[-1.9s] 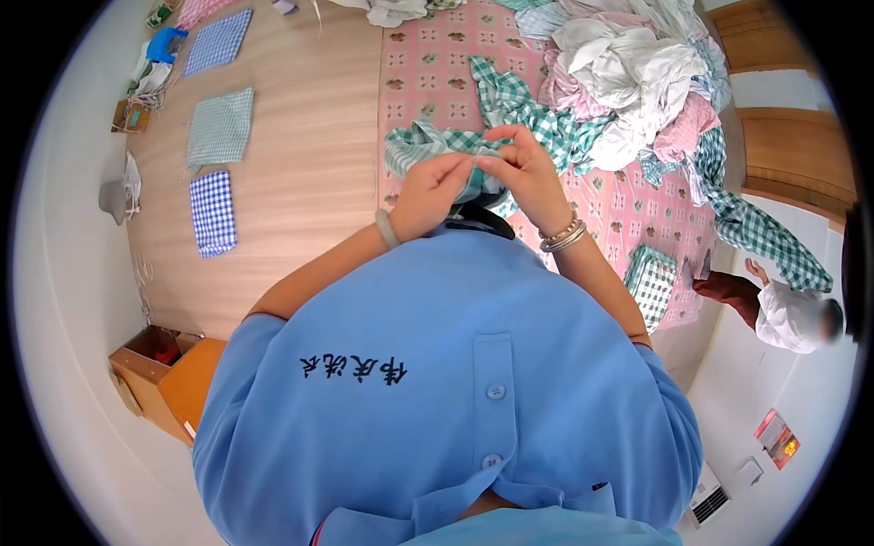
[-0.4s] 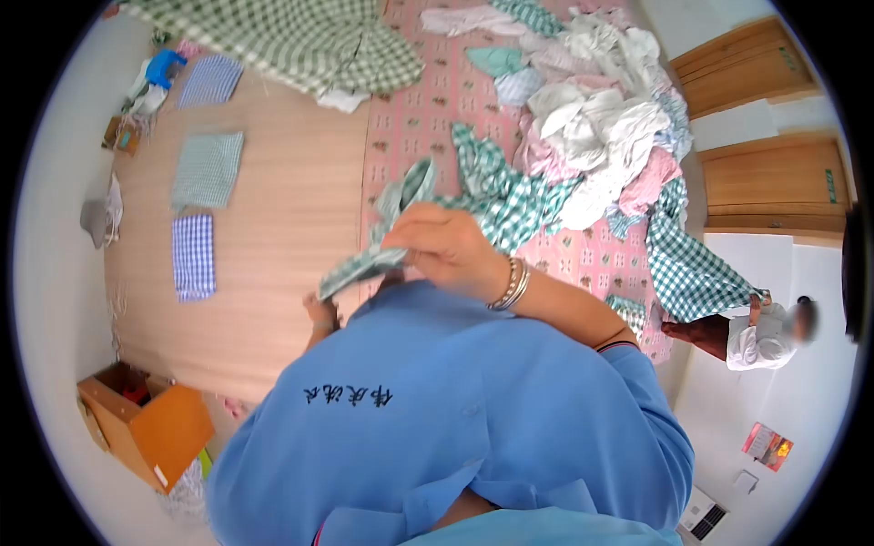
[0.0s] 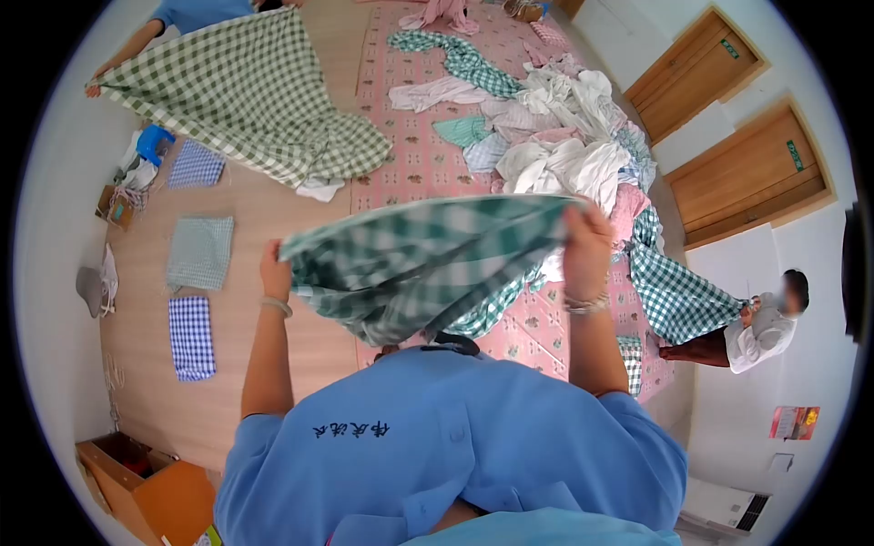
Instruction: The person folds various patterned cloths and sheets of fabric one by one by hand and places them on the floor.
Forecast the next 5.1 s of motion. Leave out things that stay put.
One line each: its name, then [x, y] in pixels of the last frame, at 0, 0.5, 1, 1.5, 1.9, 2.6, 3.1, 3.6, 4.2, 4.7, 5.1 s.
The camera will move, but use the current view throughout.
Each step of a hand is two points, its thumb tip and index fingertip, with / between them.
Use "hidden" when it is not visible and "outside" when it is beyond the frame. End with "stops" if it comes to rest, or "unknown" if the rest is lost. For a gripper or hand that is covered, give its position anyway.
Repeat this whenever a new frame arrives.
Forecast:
green and white checked sheet: [423, 259] [530, 268] [547, 315] [556, 364] [666, 481] [622, 374] [583, 344] [582, 342] [603, 345] [637, 332] [572, 343]
left hand: [279, 257]/[281, 249] [349, 293]/[352, 294] [298, 352]/[292, 345] [563, 254]/[564, 257] [768, 433]/[763, 439] [540, 193]/[540, 178] [518, 312]/[530, 316] [657, 287]/[656, 275] [770, 277]/[769, 259] outside unknown
right hand: [569, 218]/[567, 209] [747, 290]/[742, 283] [703, 350]/[701, 345] [592, 436]/[586, 439] outside [616, 406]/[618, 400] [528, 362]/[539, 349] [537, 385]/[537, 378] [565, 372]/[572, 376] [613, 383]/[615, 380] [507, 424]/[510, 420]

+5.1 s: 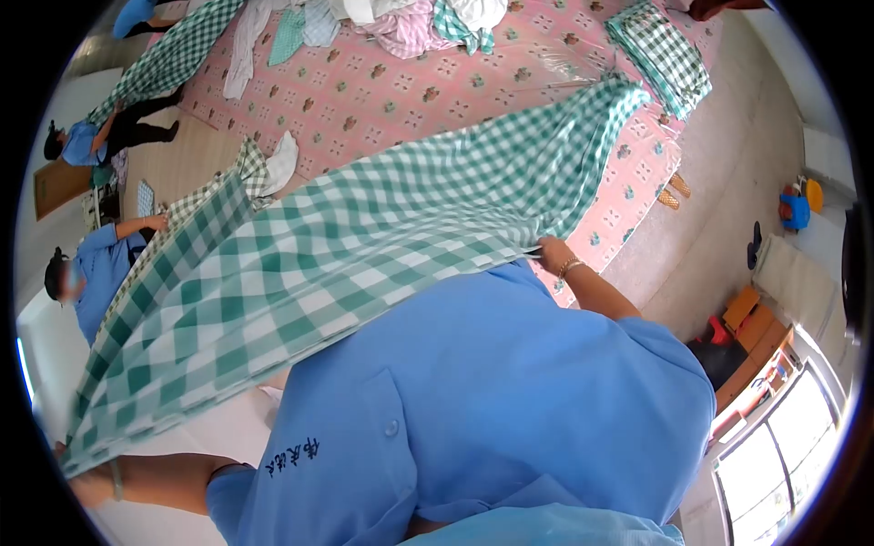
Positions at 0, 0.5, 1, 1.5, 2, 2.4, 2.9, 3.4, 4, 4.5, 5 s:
green and white checked sheet: [403, 218] [405, 128] outside [436, 70] [470, 33] [458, 55] [498, 39] outside hidden hidden hidden
right hand: [537, 254]/[538, 246] [747, 131]/[746, 128] [780, 219]/[781, 213] [554, 180]/[553, 182] [553, 63]/[551, 63] [489, 37]/[489, 36] [476, 53]/[471, 51] outside unknown

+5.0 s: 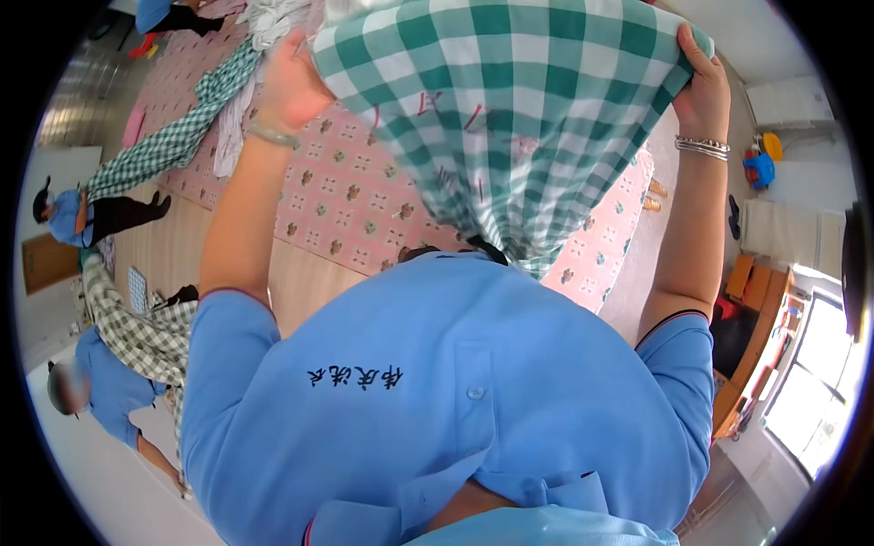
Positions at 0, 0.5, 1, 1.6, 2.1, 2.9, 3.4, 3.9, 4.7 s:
green and white checked sheet: [505, 116] [578, 99] [592, 105] [590, 133] [577, 142] [554, 157] hidden hidden [611, 67]
left hand: [308, 22]/[353, 18] outside outside outside unknown
right hand: [692, 31]/[676, 22] [802, 142]/[788, 131] [787, 169]/[775, 159] [751, 153]/[743, 153] unknown

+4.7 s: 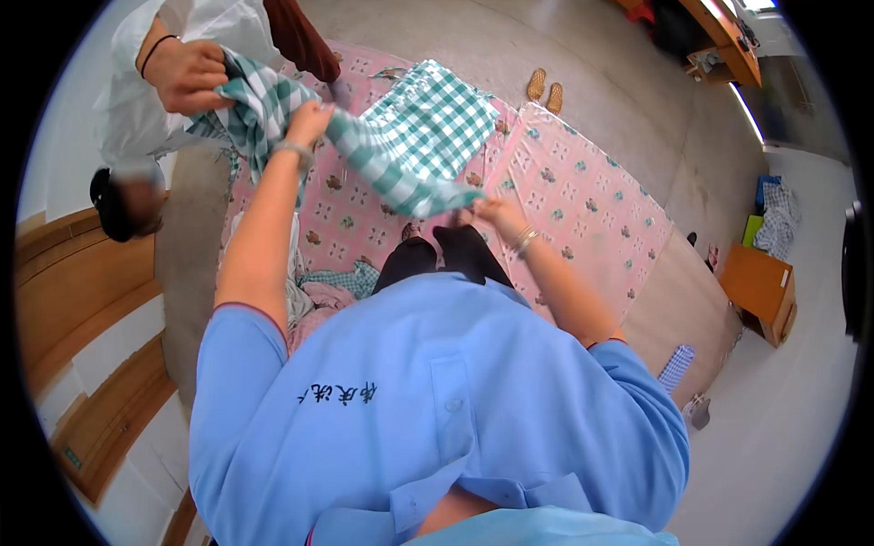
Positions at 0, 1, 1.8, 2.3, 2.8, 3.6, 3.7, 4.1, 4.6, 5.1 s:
green and white checked sheet: [417, 143] [401, 168] [420, 141] [411, 144] stops
pink heart-patterned sheet: [322, 306] [322, 306] [322, 306] [322, 306] [322, 306] [322, 306] [322, 306] [322, 306] [321, 319] [355, 397]
left hand: [335, 104]/[327, 112] [215, 158]/[214, 163] [351, 60]/[350, 61] [336, 223]/[336, 226] [359, 304]/[362, 300] [444, 435]/[448, 429] [445, 428]/[449, 420] [422, 430]/[425, 421] [433, 428]/[436, 420] [435, 465]/[430, 449]
right hand: [477, 202]/[469, 202] [399, 291]/[395, 279] [492, 143]/[496, 141] [482, 178]/[480, 178] [409, 146]/[412, 144] [326, 386]/[329, 377] [331, 386]/[334, 378] [331, 382]/[320, 370] [318, 373]/[320, 365] [396, 471]/[396, 466]

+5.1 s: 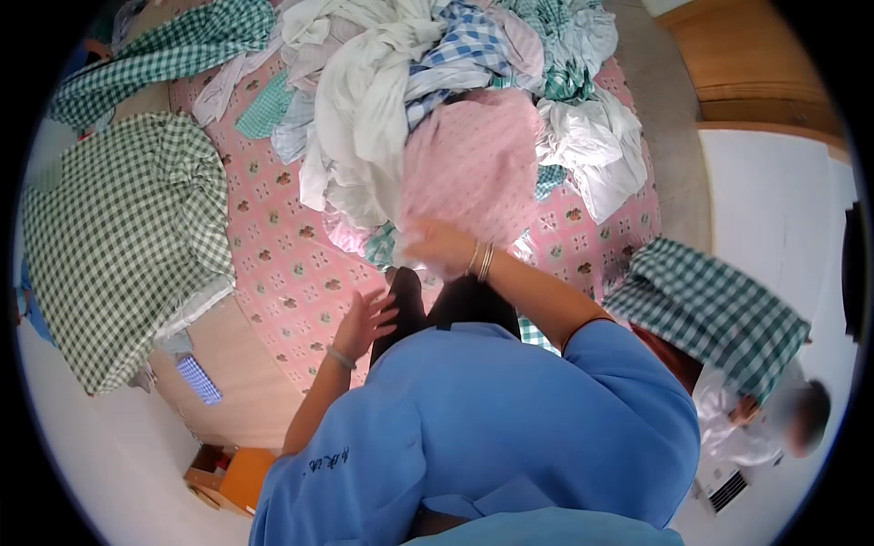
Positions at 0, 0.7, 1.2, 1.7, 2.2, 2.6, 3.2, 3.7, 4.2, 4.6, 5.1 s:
pink heart-patterned sheet: [471, 171] [285, 315] [232, 379] [330, 313] [388, 355] [406, 407] [367, 441] [312, 456] [316, 460] [308, 460] [312, 444]
left hand: [356, 292]/[384, 292] [235, 380]/[232, 353] [209, 522]/[189, 491] [312, 345]/[330, 337] [406, 489]/[409, 477] [406, 487]/[402, 476] [347, 481]/[357, 484] [316, 524]/[322, 530] [295, 529]/[299, 530] [315, 521]/[311, 517] [328, 527]/[330, 522]
right hand: [407, 253]/[408, 244] [360, 334]/[367, 328] [314, 242]/[309, 244] [318, 439]/[321, 434] [441, 316]/[441, 303] [451, 422]/[444, 408] [380, 515]/[368, 505] [334, 479]/[318, 477] [359, 477]/[348, 473] [329, 516]/[329, 512] [353, 480]/[342, 471]

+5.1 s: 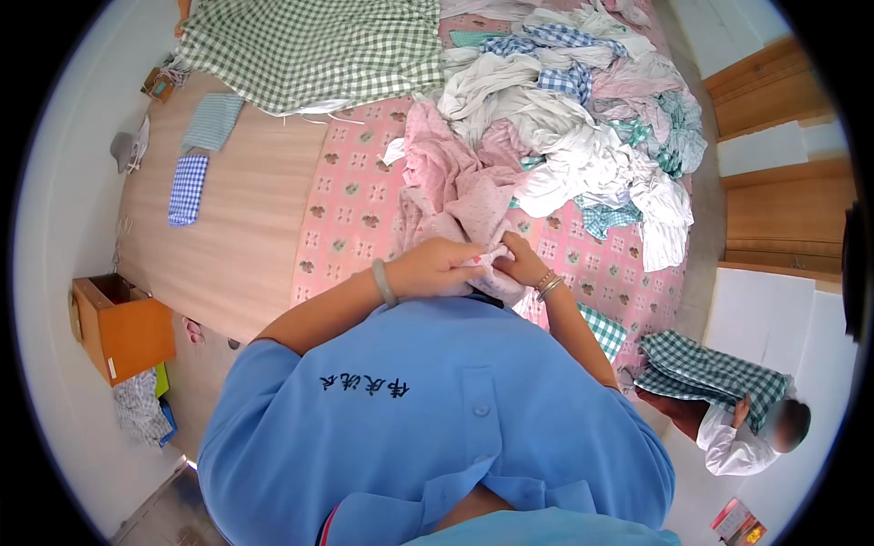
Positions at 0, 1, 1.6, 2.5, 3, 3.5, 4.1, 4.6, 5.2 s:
pink heart-patterned sheet: [457, 198] [439, 199] [420, 209] [496, 276] [455, 277] [653, 333] [532, 353] [416, 328] [440, 290]
left hand: [478, 270]/[485, 264] [456, 258]/[460, 253] [421, 262]/[428, 248] [413, 230]/[412, 215] [301, 277]/[304, 271] [721, 311]/[732, 306] [349, 267]/[363, 257] [398, 374]/[405, 362] [396, 408]/[418, 407]
right hand: [495, 263]/[493, 240] [479, 246]/[478, 235] [446, 255]/[443, 250] [737, 529]/[761, 507] [548, 387]/[543, 384] [700, 531]/[708, 526] [641, 480]/[640, 472] [397, 369]/[395, 360] [471, 352]/[474, 342]

